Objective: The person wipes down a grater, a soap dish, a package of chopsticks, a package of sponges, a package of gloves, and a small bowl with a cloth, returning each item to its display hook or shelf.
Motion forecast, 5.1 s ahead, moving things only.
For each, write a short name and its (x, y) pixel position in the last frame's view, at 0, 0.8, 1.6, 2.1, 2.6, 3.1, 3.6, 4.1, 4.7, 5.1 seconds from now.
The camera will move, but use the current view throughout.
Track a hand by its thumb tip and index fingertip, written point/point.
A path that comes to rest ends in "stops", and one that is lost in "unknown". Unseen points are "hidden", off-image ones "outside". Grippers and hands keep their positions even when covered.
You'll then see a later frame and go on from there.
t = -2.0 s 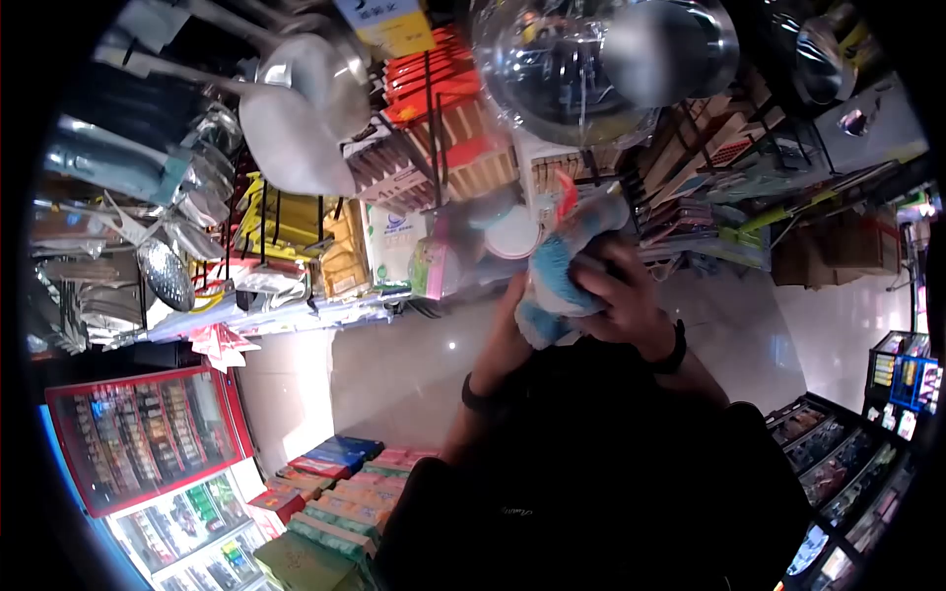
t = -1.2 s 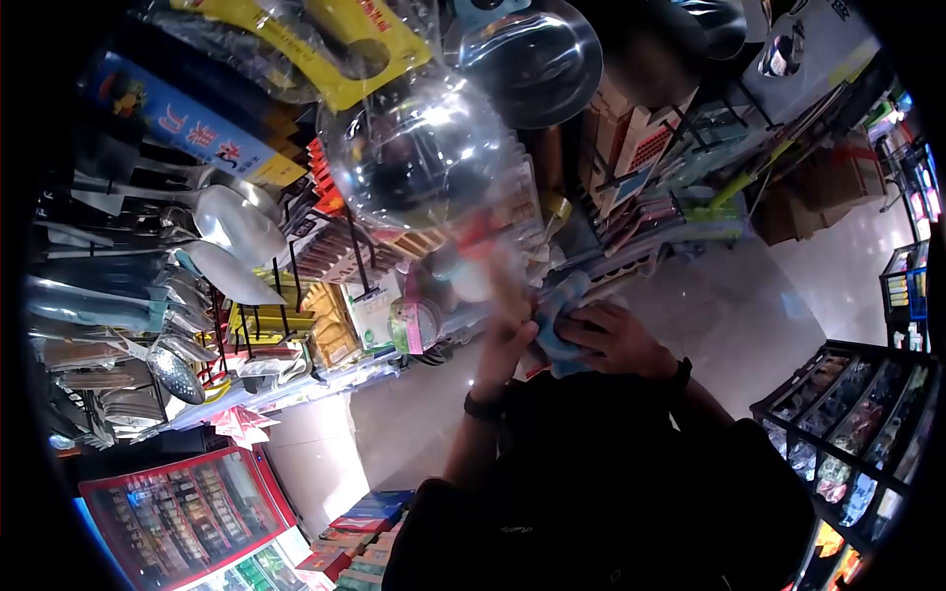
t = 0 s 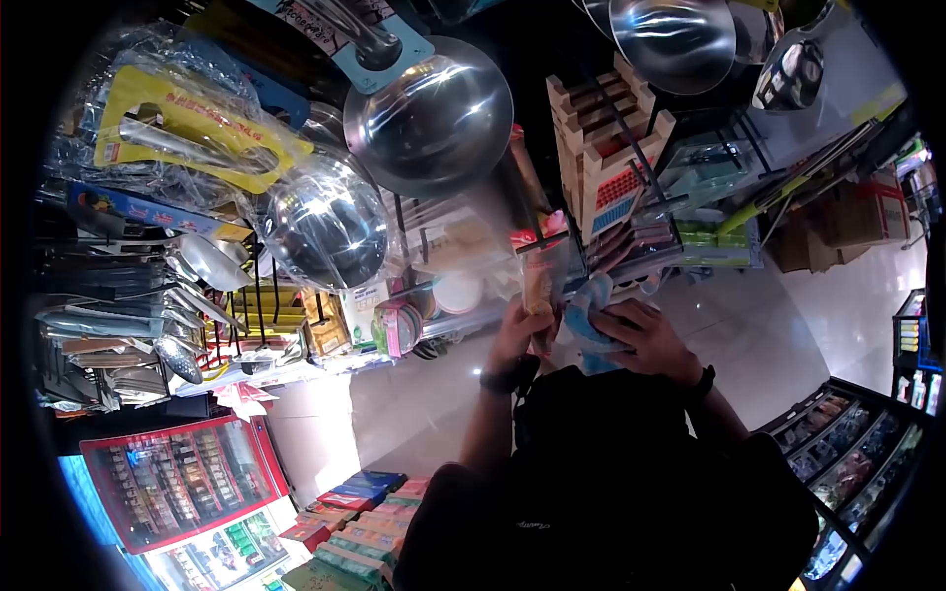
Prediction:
blue and white cloth: (590, 322) (607, 319) (634, 311) (659, 307) (679, 304) (676, 311) (667, 312) (682, 308) (672, 304) (637, 340)
wrapped wooden rolling pin with red label: (535, 281) (534, 275) (521, 223) (523, 201) stops
wooden grater with orange and blue plates: (615, 188) (615, 188) (615, 188) (615, 188) (616, 182) (630, 194) (638, 215) (647, 246) (629, 292) (593, 324)
left hand: (548, 316)/(558, 306) (547, 298)/(558, 287) (546, 225)/(535, 217) (563, 241)/(522, 232) (607, 231)/(583, 220) (623, 235)/(613, 221) (623, 266)/(618, 237) (623, 280)/(622, 260) (602, 325)/(606, 298) (564, 348)/(567, 330)
right hand: (611, 354)/(595, 320) (627, 351)/(617, 315) (652, 343)/(642, 307) (675, 341)/(668, 304) (693, 337)/(688, 300) (692, 338)/(687, 302) (681, 342)/(678, 306) (693, 328)/(697, 292) (675, 319)/(687, 275) (638, 357)/(648, 319)

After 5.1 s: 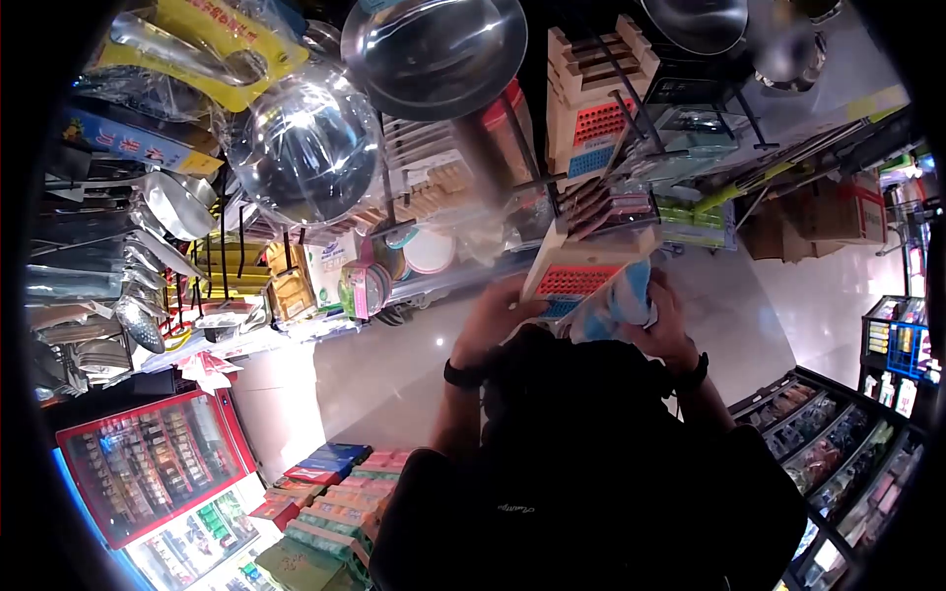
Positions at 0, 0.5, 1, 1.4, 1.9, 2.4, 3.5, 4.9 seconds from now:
blue and white cloth: (621, 301) (604, 318) (600, 299) (577, 308) (607, 307) (595, 333) (611, 333) (641, 301)
wooden grater with orange and blue plates: (579, 279) (561, 294) (443, 301) (432, 293) (439, 263) (455, 253) (489, 274) (586, 277)
left hand: (543, 307)/(546, 290) (531, 312)/(535, 290) (474, 322)/(463, 290) (482, 324)/(467, 286) (481, 322)/(465, 282) (487, 325)/(477, 289) (495, 337)/(490, 298) (568, 321)/(570, 291)
right hand: (621, 319)/(633, 280) (596, 336)/(610, 300) (598, 328)/(611, 281) (591, 344)/(591, 276) (619, 348)/(627, 273) (607, 362)/(601, 293) (626, 350)/(629, 289) (637, 330)/(647, 275)

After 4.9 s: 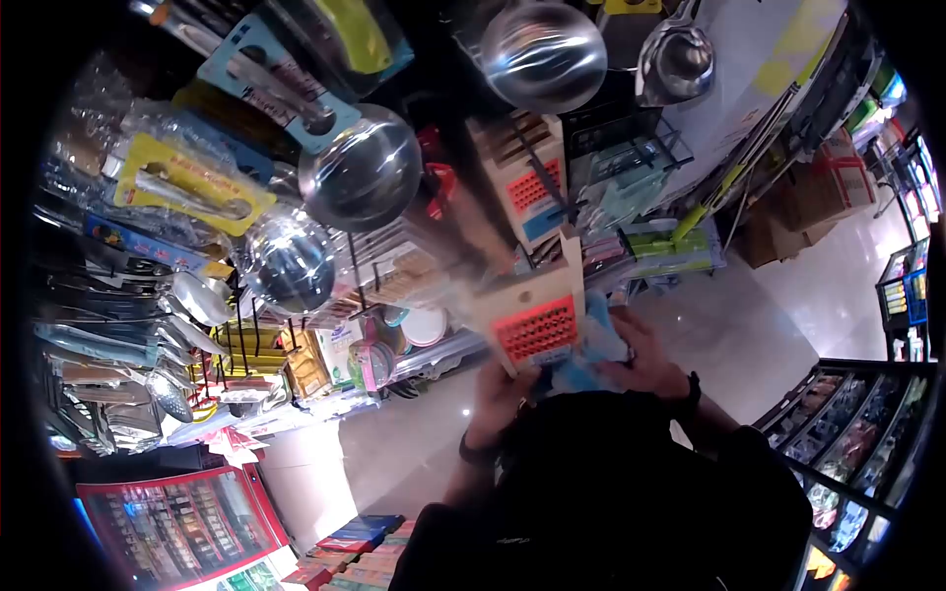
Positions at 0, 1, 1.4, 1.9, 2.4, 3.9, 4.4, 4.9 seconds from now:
blue and white cloth: (597, 340) (642, 306) (657, 278) (623, 312) (633, 316) (669, 300) (691, 296) (706, 284)
wooden grater with orange and blue plates: (537, 328) (615, 288) (599, 290) (570, 270) (568, 247) (543, 194) stops
left hand: (533, 369)/(531, 343) (587, 340)/(587, 310) (584, 338)/(584, 312) (570, 316)/(568, 293) (566, 294)/(566, 270) (591, 284)/(570, 255) (608, 231)/(576, 206) (617, 229)/(601, 212)
right hand: (599, 367)/(598, 315) (649, 332)/(642, 311) (648, 305)/(661, 269) (641, 339)/(626, 302) (646, 344)/(638, 301) (679, 331)/(675, 289) (699, 321)/(698, 281) (718, 303)/(712, 265)

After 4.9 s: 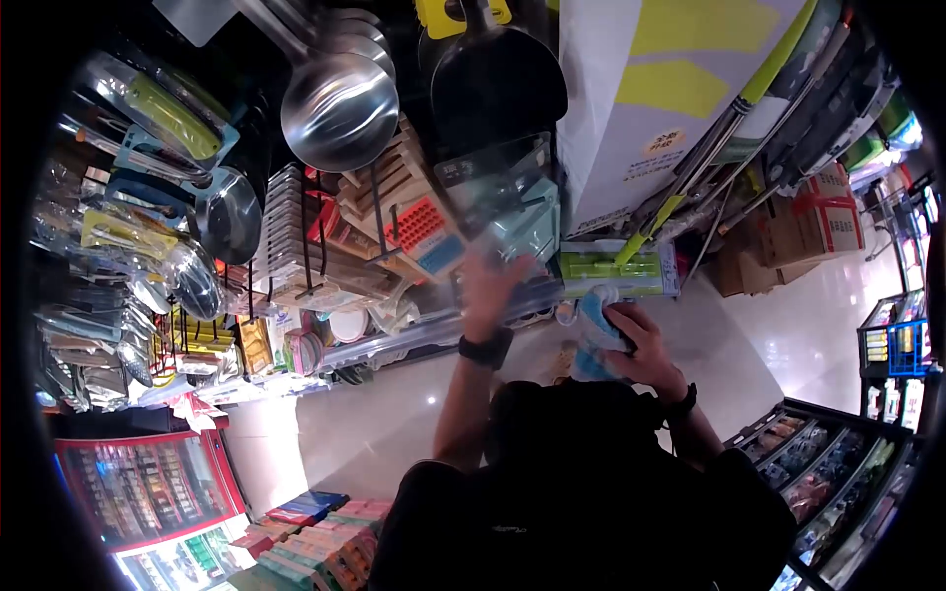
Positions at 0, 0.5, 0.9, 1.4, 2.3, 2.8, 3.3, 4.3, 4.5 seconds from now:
blue and white cloth: (596, 329) (615, 315) (591, 309) (599, 330) (578, 310) (596, 286) (552, 329) (548, 322) (544, 303)
teal soap dish on black card: (517, 225) (542, 277) (544, 312) (513, 317) (502, 328) (509, 323) (461, 314) (456, 310) (473, 318)
left hand: (516, 256)/(500, 237) (533, 317)/(517, 281) (537, 356)/(529, 318) (497, 355)/(485, 331) (504, 356)/(497, 333) (497, 354)/(481, 342) (470, 348)/(456, 329) (459, 349)/(444, 309) (470, 354)/(461, 316)
right hand: (609, 351)/(604, 310) (624, 336)/(628, 297) (592, 338)/(593, 307) (598, 347)/(616, 311) (562, 350)/(548, 327) (607, 305)/(614, 268) (563, 348)/(558, 309) (567, 344)/(556, 300) (558, 335)/(544, 286)

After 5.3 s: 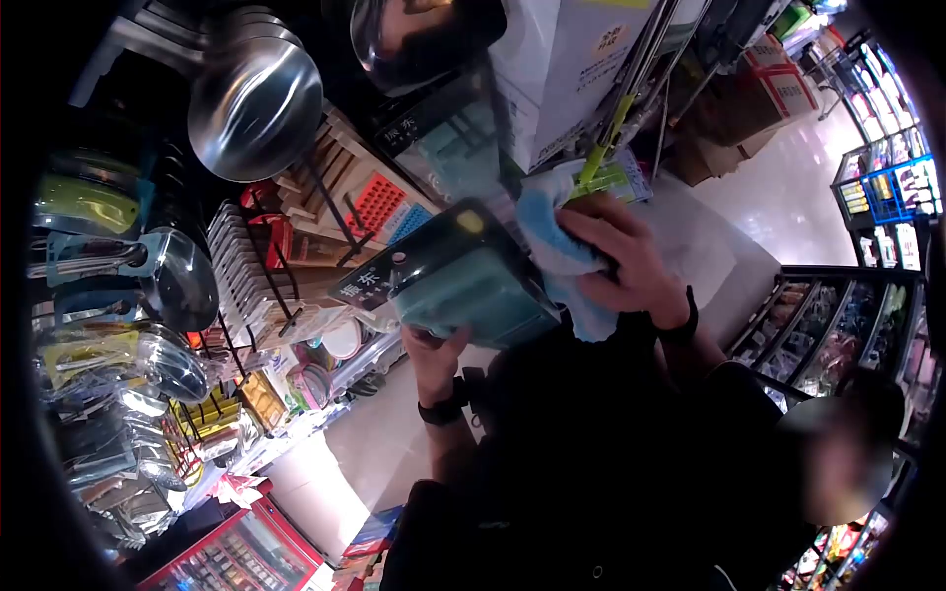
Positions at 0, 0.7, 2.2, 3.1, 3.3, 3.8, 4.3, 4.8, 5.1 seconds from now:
blue and white cloth: (559, 244) (540, 274) (566, 279) (527, 245) (537, 249) (560, 213) (581, 239) (576, 238) (585, 235)
teal soap dish on black card: (461, 285) (430, 271) (490, 281) (496, 220) (490, 225) (497, 207) (502, 213) (499, 195) (505, 203)
left hand: (463, 323)/(439, 297) (443, 314)/(410, 279) (481, 323)/(462, 292) (507, 287)/(487, 262) (498, 273)/(475, 253) (515, 252)/(498, 236) (508, 242)/(480, 227) (503, 234)/(480, 212) (505, 237)/(480, 209)
right hand: (584, 268)/(556, 216) (565, 297)/(528, 259) (578, 290)/(565, 245) (545, 288)/(519, 260) (562, 287)/(534, 264) (577, 240)/(559, 211) (602, 261)/(579, 235) (598, 256)/(575, 228) (603, 251)/(583, 223)

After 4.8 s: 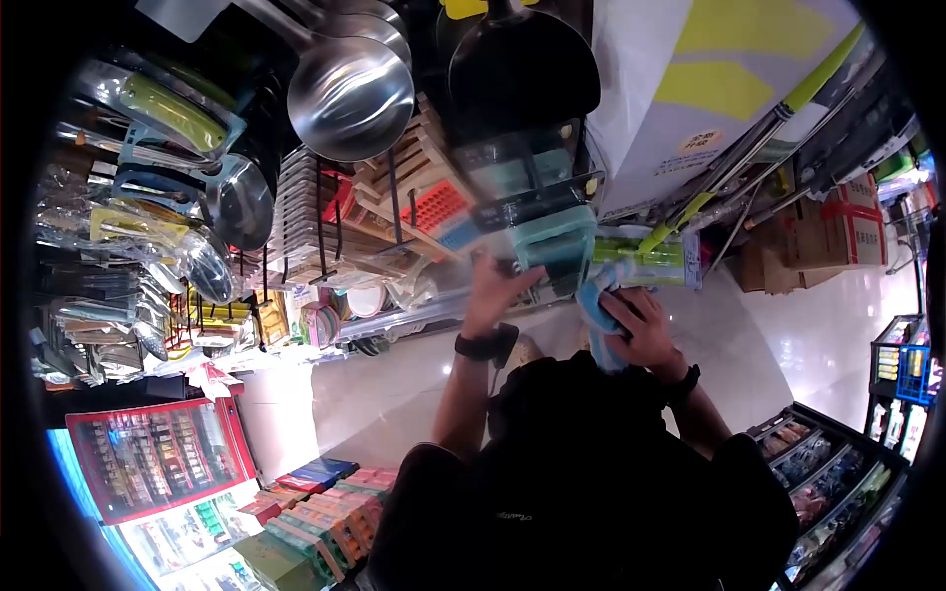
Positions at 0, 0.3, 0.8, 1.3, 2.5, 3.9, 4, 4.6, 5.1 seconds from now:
blue and white cloth: (600, 307) (610, 307) (612, 312) (611, 313) (473, 333) (335, 316) (344, 330) (359, 344) (369, 350)
teal soap dish on black card: (550, 239) (551, 250) (542, 228) (536, 192) stops
clear package of chopsticks: (315, 267) (315, 267) (315, 267) (315, 267) (315, 267) (329, 317) (330, 318) (355, 334) (332, 337)
left hand: (539, 276)/(528, 247) (539, 279)/(528, 245) (534, 253)/(521, 232) (538, 230)/(512, 206) (352, 301)/(320, 291) (362, 351)/(362, 329) (363, 355)/(360, 332) (374, 357)/(369, 339) (349, 359)/(345, 338)
right hand: (614, 330)/(602, 299) (620, 328)/(612, 297) (622, 331)/(616, 297) (621, 332)/(615, 296) (485, 346)/(471, 315) (354, 353)/(328, 330) (359, 359)/(334, 340) (367, 375)/(351, 363) (378, 372)/(360, 366)

